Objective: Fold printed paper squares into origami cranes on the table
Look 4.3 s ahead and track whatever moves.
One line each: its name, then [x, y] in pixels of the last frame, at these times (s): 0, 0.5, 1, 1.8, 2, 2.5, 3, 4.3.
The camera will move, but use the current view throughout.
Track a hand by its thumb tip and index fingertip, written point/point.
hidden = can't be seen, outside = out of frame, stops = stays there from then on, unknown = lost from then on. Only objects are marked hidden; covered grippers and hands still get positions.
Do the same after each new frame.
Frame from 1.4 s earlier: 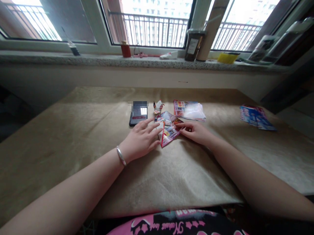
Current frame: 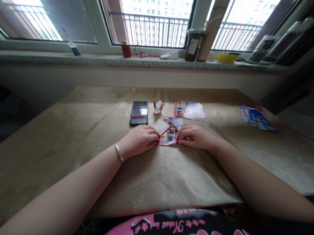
partly folded colorful printed paper: [169, 131] [175, 132] [176, 132] [178, 131] [178, 131] [174, 131] [174, 132] [170, 134]
left hand: [157, 142]/[160, 142] [159, 144]/[164, 141] [158, 146]/[168, 135] [160, 146]/[169, 138] [161, 148]/[169, 139] [161, 149]/[169, 138] [161, 148]/[168, 141] [161, 138]/[159, 140]
right hand: [180, 143]/[179, 145] [180, 136]/[182, 139] [180, 134]/[184, 137] [182, 131]/[186, 133] [183, 131]/[186, 132] [175, 133]/[176, 133] [171, 136]/[173, 136] [170, 135]/[172, 136]

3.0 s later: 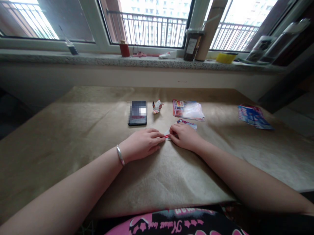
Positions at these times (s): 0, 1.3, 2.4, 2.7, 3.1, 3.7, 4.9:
left hand: [160, 147]/[167, 141] [160, 138]/[158, 140] [161, 143]/[161, 142] [161, 142]/[162, 142] [160, 143]/[161, 143] [158, 142]/[160, 142] [154, 142]/[160, 141]

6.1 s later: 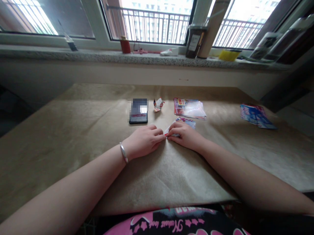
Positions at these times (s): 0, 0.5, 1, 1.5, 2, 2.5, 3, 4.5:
left hand: [161, 142]/[164, 140] [159, 141]/[160, 141] [156, 139]/[160, 140] [159, 143]/[165, 141] [159, 142]/[164, 140] [159, 142]/[164, 140] [158, 142]/[163, 141] [154, 139]/[160, 139]
right hand: [168, 138]/[168, 138] [169, 138]/[168, 139] [169, 139]/[168, 140] [168, 138]/[167, 140] [169, 137]/[167, 140] [172, 137]/[169, 140] stops

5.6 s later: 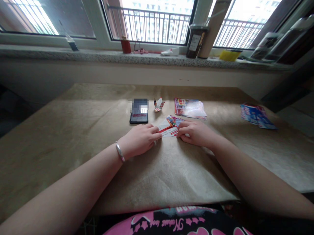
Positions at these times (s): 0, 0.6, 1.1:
left hand: [155, 140]/[161, 138] [150, 139]/[154, 140] [143, 137]/[147, 142]
right hand: [181, 135]/[178, 138] [186, 135]/[183, 138] [188, 135]/[185, 139]

